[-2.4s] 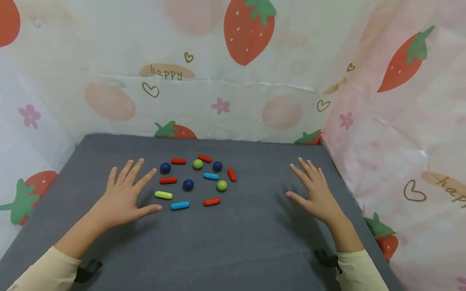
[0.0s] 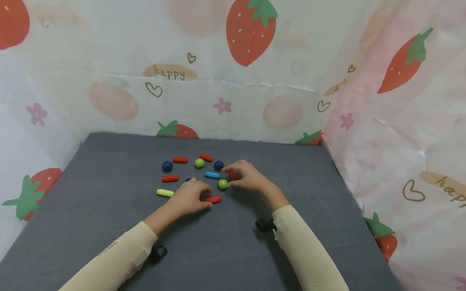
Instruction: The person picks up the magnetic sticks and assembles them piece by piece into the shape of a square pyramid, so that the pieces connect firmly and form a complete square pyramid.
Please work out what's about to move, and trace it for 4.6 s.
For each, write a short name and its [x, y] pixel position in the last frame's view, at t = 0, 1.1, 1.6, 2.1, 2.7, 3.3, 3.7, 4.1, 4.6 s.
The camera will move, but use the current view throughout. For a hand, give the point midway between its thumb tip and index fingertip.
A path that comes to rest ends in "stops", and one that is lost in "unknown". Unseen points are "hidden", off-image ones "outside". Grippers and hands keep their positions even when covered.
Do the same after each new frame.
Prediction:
green magnetic ball: [223, 184] [223, 185] [223, 185] [233, 186] [247, 191] [250, 193] stops
red magnetic stick: [213, 200] [212, 200] [212, 200] [214, 199] [223, 193] [232, 190] [236, 191] stops
left hand: [212, 196] [211, 199] [210, 199] [212, 197] [221, 192] [229, 188] stops
right hand: [223, 176] [220, 182] [219, 182] [229, 183] [242, 187] [245, 188] stops

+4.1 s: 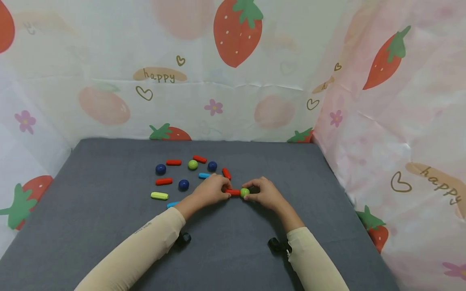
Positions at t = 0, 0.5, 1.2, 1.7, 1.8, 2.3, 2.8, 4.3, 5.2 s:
dark blue magnetic ball: [183, 185] [183, 185] [183, 185] [184, 184] [184, 184] [184, 185] [186, 183] [217, 193] [220, 193]
left hand: [229, 190] [226, 188] [194, 179] [186, 178] [185, 179] [186, 181] [187, 181] [217, 192] [220, 191]

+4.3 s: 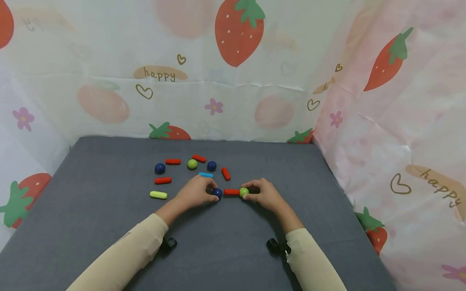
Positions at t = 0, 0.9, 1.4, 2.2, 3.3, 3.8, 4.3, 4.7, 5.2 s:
green magnetic ball: [244, 192] [245, 195] [246, 203] [243, 212] stops
red magnetic stick: [232, 192] [232, 194] [235, 196] [238, 199] stops
dark blue magnetic ball: [217, 193] [219, 193] [224, 190] [234, 188] stops
left hand: [216, 191] [219, 190] [223, 187] [232, 185] [234, 186] [233, 187] [232, 185] [226, 172] [225, 169]
right hand: [239, 189] [239, 191] [242, 199] [240, 206] [238, 184] stops

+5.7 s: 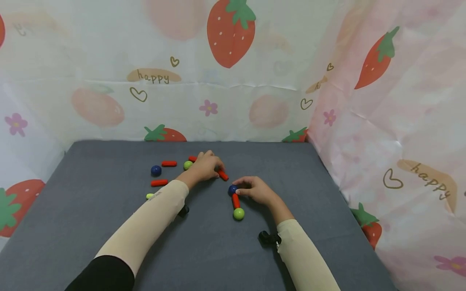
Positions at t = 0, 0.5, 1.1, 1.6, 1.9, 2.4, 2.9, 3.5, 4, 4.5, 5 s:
red magnetic stick: [223, 175] [222, 173] [216, 180] [218, 187] [221, 189] stops
left hand: [221, 171] [220, 171] [214, 179] [215, 185] [218, 188] [218, 190] [217, 190] [213, 185] [209, 174] [211, 162] [210, 163]

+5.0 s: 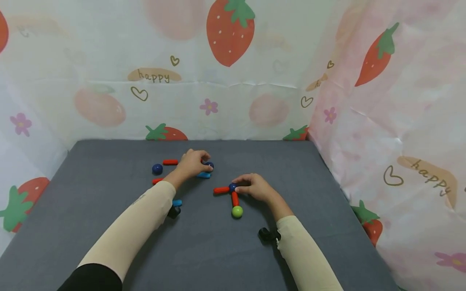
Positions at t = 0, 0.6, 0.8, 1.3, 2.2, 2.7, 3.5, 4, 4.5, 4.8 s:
green magnetic ball: [237, 212] [237, 211] [237, 211] [237, 211] [236, 212] [236, 212] [231, 215] [217, 219] [203, 216] [201, 213]
red magnetic stick: [234, 199] [235, 199] [235, 198] [235, 199] [234, 199] [234, 199] [232, 201] [226, 209] [217, 211] [215, 211]
dark blue magnetic ball: [233, 188] [233, 188] [233, 188] [233, 188] [233, 187] [233, 188] [233, 190] [234, 199] [230, 207] [228, 210]
dark blue magnetic ball: [209, 167] [209, 166] [209, 166] [210, 165] [206, 174] [205, 188] [208, 190] [212, 186] [218, 186] [222, 186]
left hand: [210, 162] [211, 164] [211, 164] [212, 163] [208, 172] [207, 185] [209, 187] [213, 183] [217, 182] [220, 183]
right hand: [231, 183] [231, 184] [231, 183] [231, 183] [231, 184] [231, 184] [231, 186] [232, 194] [228, 202] [227, 204]

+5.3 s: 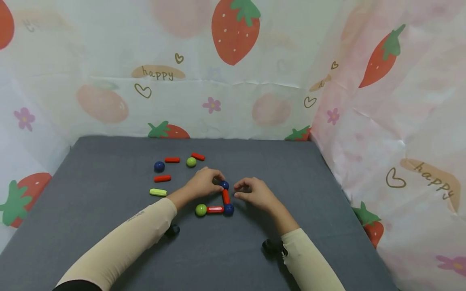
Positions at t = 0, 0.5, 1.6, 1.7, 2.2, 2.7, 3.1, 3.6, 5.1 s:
light blue magnetic stick: [175, 201] [175, 201] [175, 201] [175, 201] [175, 201] [175, 202] [175, 201] [177, 195] [212, 185]
left hand: [223, 182] [221, 182] [208, 178] [202, 179] [177, 193] [175, 199] [175, 201] [177, 194] [209, 183]
right hand: [231, 188] [225, 181] stops

